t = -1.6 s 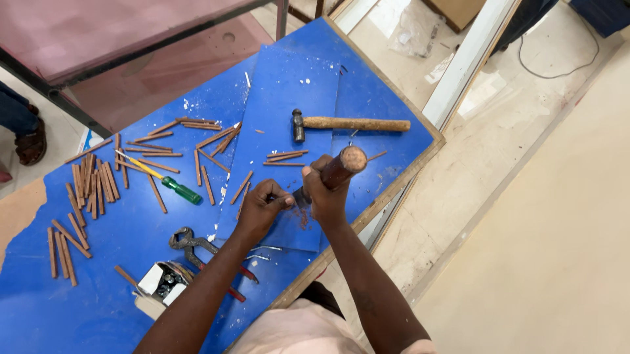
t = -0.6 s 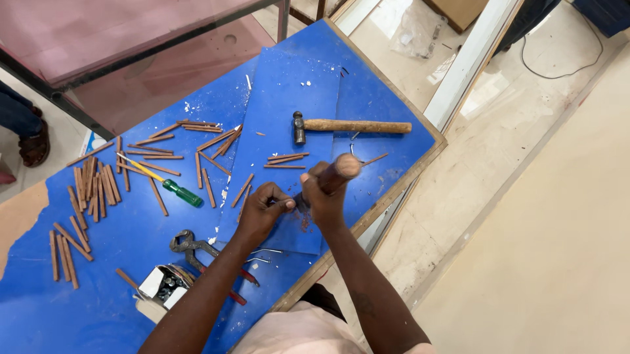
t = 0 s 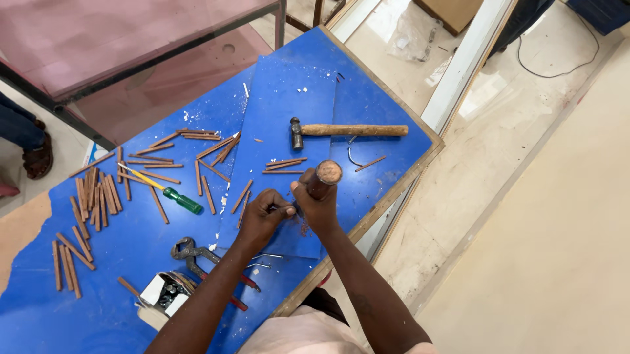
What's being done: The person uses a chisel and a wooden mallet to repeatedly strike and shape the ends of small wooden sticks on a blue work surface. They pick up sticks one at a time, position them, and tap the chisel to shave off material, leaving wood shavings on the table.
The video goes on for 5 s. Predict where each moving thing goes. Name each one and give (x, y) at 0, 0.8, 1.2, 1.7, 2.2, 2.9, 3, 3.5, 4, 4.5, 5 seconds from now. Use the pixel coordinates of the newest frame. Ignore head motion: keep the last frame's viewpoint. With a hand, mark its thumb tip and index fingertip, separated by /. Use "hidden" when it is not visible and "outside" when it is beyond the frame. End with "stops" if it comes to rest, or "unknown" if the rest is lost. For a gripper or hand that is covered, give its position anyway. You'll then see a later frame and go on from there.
wide chisel with brown wooden handle: (317, 187) (326, 185) (328, 185) (341, 189) (332, 193) (335, 188) (343, 188) (338, 187) (323, 192) (330, 191) (336, 192)
left hand: (293, 210)/(285, 212) (289, 198)/(289, 196) (290, 201)/(289, 198) (290, 206)/(288, 201) stops
right hand: (295, 184)/(306, 191) (304, 181)/(312, 189) (306, 180)/(313, 188) (316, 180)/(325, 189) (311, 183)/(319, 189) (312, 179)/(322, 186) (316, 181)/(326, 188) (314, 181)/(323, 188) (301, 183)/(310, 190) (307, 185)/(316, 192) (313, 185)/(322, 192)

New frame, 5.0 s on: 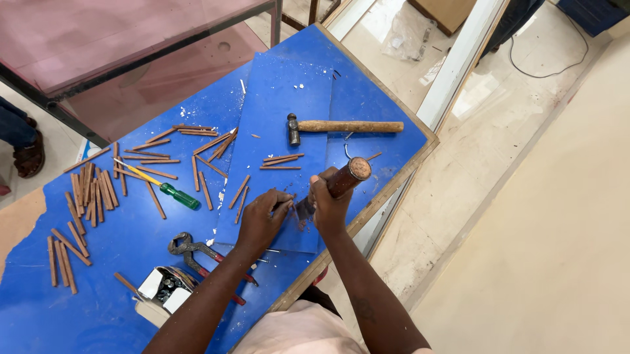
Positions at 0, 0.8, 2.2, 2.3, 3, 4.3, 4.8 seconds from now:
wide chisel with brown wooden handle: (335, 186) (333, 182) (331, 185) (329, 184) (327, 183) (349, 209) (350, 205)
left hand: (291, 204)/(287, 199) (295, 204)/(287, 202) (293, 204)/(285, 203) (293, 205)/(286, 204) (291, 206)/(283, 203) (265, 195)/(262, 193) (285, 204)/(287, 197)
right hand: (313, 180)/(321, 186) (309, 175)/(319, 182) (307, 179)/(316, 185) (308, 178)/(316, 184) (304, 180)/(313, 186) (333, 194)/(336, 202) (331, 193)/(336, 198)

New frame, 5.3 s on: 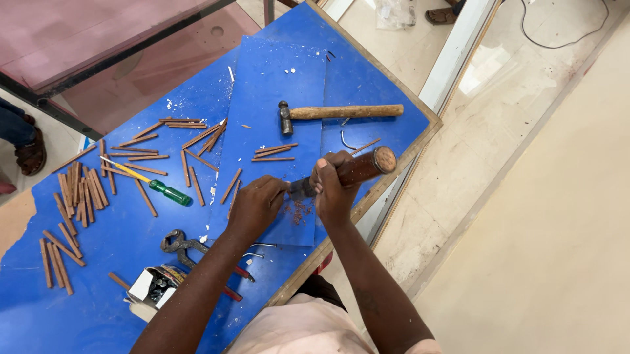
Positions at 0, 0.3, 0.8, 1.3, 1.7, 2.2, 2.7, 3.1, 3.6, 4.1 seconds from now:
wide chisel with brown wooden handle: (342, 174) (322, 171) (328, 170) (322, 175) (324, 177) (325, 172) (321, 175) (338, 180) (337, 182) (333, 183)
small brown wooden stick: (285, 192) (287, 192) (285, 195) (287, 195) (278, 190) (282, 199) (282, 200) (275, 198) stops
left hand: (286, 195)/(287, 187) (289, 197)/(291, 190) (289, 197)/(289, 191) (290, 196)/(291, 189) (281, 192)/(281, 183) (288, 201)/(287, 193) (287, 203)/(287, 194) (256, 193)/(257, 187) (252, 194)/(252, 187) (270, 197)/(269, 189)
right hand: (320, 162)/(330, 171) (299, 166)/(310, 172) (304, 168)/(314, 174) (299, 168)/(309, 174) (300, 170)/(309, 177) (300, 171)/(310, 177) (298, 173)/(308, 178) (319, 170)/(329, 178) (318, 170)/(326, 179) (314, 172)/(322, 180)

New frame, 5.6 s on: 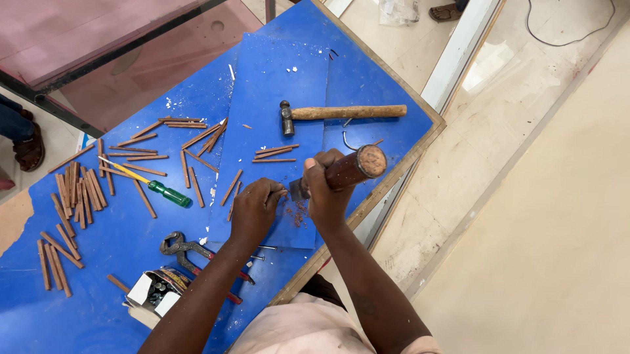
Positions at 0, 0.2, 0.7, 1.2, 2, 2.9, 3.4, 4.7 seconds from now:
wide chisel with brown wooden handle: (335, 175) (329, 177) (336, 173) (328, 174) (335, 170) (336, 173) (326, 176) (322, 173)
right hand: (309, 163)/(319, 174) (303, 165)/(315, 174) (312, 163)/(322, 174) (302, 165)/(313, 173) (310, 162)/(320, 170) (310, 165)/(320, 173) (302, 168)/(311, 175) (296, 169)/(307, 177)

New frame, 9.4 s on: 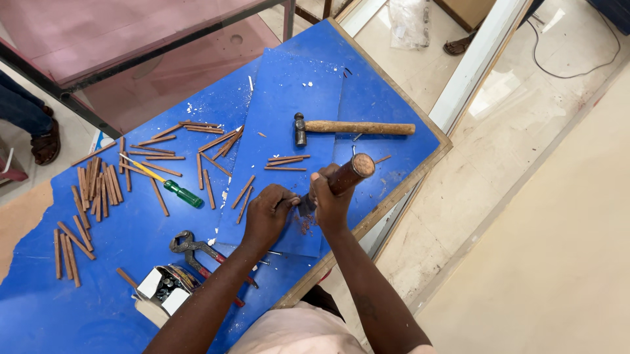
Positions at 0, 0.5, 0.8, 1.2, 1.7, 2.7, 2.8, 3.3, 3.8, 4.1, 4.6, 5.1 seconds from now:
wide chisel with brown wooden handle: (337, 182) (329, 179) (324, 180) (331, 178) (332, 177) (323, 175) (327, 175) (321, 179) (335, 209) (347, 234) (350, 237) (352, 230)
small brown wooden stick: (290, 201) (291, 200) (291, 203) (289, 201) (291, 198) (284, 199) (284, 199) (282, 201) (266, 222) (261, 233) (254, 224) (263, 191)
left hand: (294, 200)/(290, 198) (297, 201)/(291, 197) (295, 202)/(291, 199) (295, 201)/(289, 199) (300, 199)/(291, 201) (296, 199)/(288, 201) (295, 199)/(286, 202) (292, 200)/(284, 203) (254, 227)/(252, 226) (246, 240)/(243, 232) (246, 226)/(247, 223) (269, 192)/(261, 185)
right hand: (313, 177)/(322, 183) (306, 174)/(316, 182) (302, 179)/(312, 183) (309, 175)/(317, 181) (308, 171)/(318, 178) (300, 171)/(308, 178) (302, 172)/(312, 179) (298, 173)/(307, 180) (318, 196)/(321, 200) (330, 223)/(330, 223) (329, 232)/(331, 233) (332, 234)/(335, 232)

